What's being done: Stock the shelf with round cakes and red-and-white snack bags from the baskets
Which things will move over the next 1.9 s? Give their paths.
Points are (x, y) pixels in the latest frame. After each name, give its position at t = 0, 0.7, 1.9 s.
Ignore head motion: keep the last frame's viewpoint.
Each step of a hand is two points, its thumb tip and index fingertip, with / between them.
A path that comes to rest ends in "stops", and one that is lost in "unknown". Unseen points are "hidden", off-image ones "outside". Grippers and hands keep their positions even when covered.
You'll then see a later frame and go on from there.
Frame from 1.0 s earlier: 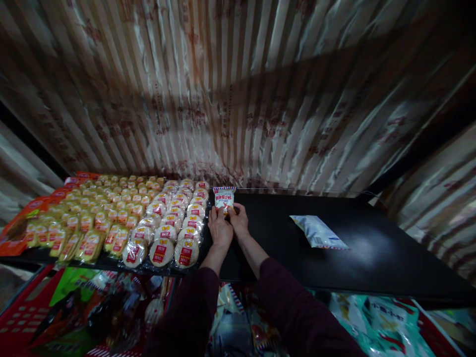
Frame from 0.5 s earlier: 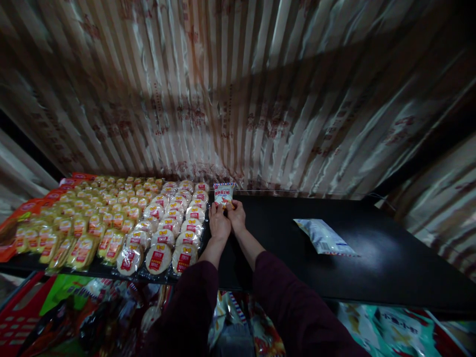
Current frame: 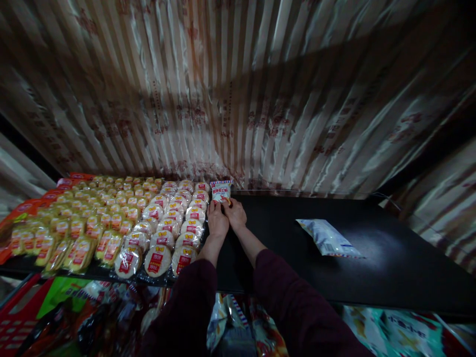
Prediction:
left hand: (220, 210)/(219, 202) (222, 209)/(220, 201) (224, 250)/(230, 240)
right hand: (225, 201)/(228, 199) (225, 202)/(228, 196) (233, 240)/(226, 232)

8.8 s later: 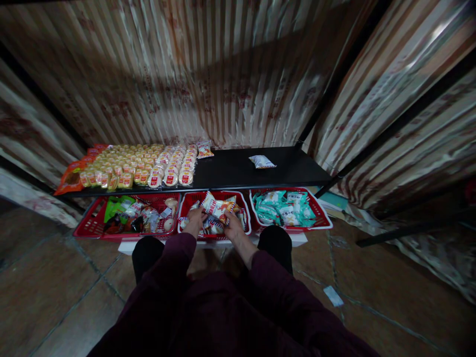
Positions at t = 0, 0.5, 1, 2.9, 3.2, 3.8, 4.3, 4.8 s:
red-and-white snack bag: (218, 208) (214, 208) (212, 212) (218, 207) (218, 205) (226, 196) (225, 179) (221, 177)
left hand: (204, 206)/(201, 206) (206, 199)/(207, 203) (206, 199)/(208, 201) (211, 191)/(217, 194) unknown
right hand: (225, 211)/(226, 209) (220, 214)/(222, 211) (219, 225)/(213, 219) (215, 213)/(215, 206) (219, 211)/(220, 201) (224, 198)/(225, 193) (225, 177)/(226, 175) (222, 175)/(221, 173)

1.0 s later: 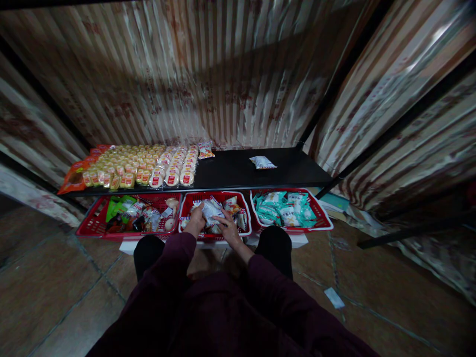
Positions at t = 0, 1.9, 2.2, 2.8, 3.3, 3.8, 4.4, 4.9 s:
red-and-white snack bag: (213, 212) (218, 207) (219, 205) (226, 196) (225, 179) (221, 178) (218, 174) (216, 170)
left hand: (207, 199)/(209, 201) (211, 191)/(217, 194) unknown
right hand: (219, 225)/(213, 219) (215, 213)/(215, 206) (220, 211)/(221, 201) (225, 198)/(226, 193) (226, 178)/(226, 176) (222, 175)/(222, 173) (221, 170)/(219, 170) (219, 165)/(218, 167)

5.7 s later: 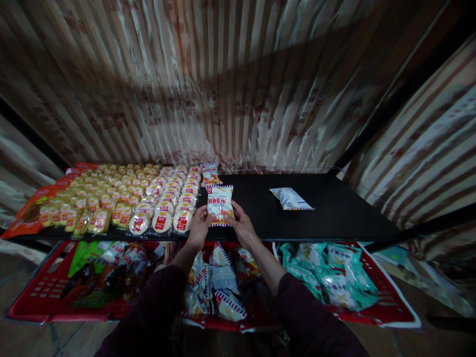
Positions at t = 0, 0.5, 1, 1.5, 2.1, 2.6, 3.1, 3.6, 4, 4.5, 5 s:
red-and-white snack bag: (220, 205) (219, 198) (216, 190) (213, 185) (212, 182) (215, 184) (213, 182) stops
left hand: (215, 214)/(210, 207) (211, 207)/(208, 198) (211, 200)/(208, 190) (212, 195)/(207, 186) (212, 193)/(208, 182) (211, 193)/(208, 181) (211, 190)/(206, 179) (211, 189)/(207, 178) (210, 188)/(206, 179) (210, 187)/(205, 179) (211, 193)/(210, 182)
right hand: (224, 215)/(229, 201) (223, 207)/(229, 196) (220, 198)/(223, 187) (218, 192)/(221, 182) (218, 191)/(219, 182) (219, 181)/(224, 176) (216, 177)/(219, 173) (216, 178)/(216, 180) (215, 178)/(215, 180) (214, 178)/(216, 179) (214, 178)/(217, 177)

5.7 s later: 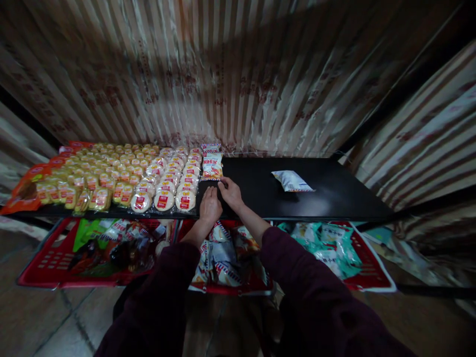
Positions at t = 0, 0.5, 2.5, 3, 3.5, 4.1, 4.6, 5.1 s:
red-and-white snack bag: hidden hidden (210, 247) (215, 241) (224, 229) (229, 231) (228, 228) (226, 221)
left hand: (215, 200)/(217, 188) (217, 228)/(225, 222) unknown
right hand: (220, 183)/(219, 178) (222, 219)/(213, 213) (212, 259)/(207, 250) (214, 256)/(212, 230) (223, 232)/(220, 222) (233, 219)/(230, 220) (235, 215)/(232, 217) (238, 208)/(235, 210)

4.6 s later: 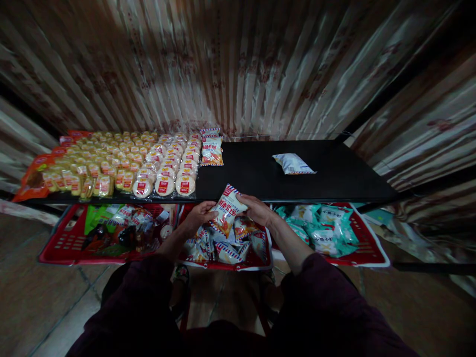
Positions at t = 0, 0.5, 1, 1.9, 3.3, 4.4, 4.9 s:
red-and-white snack bag: (228, 210) (225, 203) (227, 196) (225, 186) (220, 192) (228, 182) (217, 187)
left hand: (220, 213)/(217, 205) (218, 210)/(217, 203) (217, 201)/(215, 196) (218, 191)/(216, 191) unknown
right hand: (235, 197)/(231, 200) (238, 191)/(234, 193) (238, 191)/(235, 192) (231, 196)/(230, 187) (230, 205)/(228, 188) (231, 200)/(235, 180) (220, 214)/(221, 190)

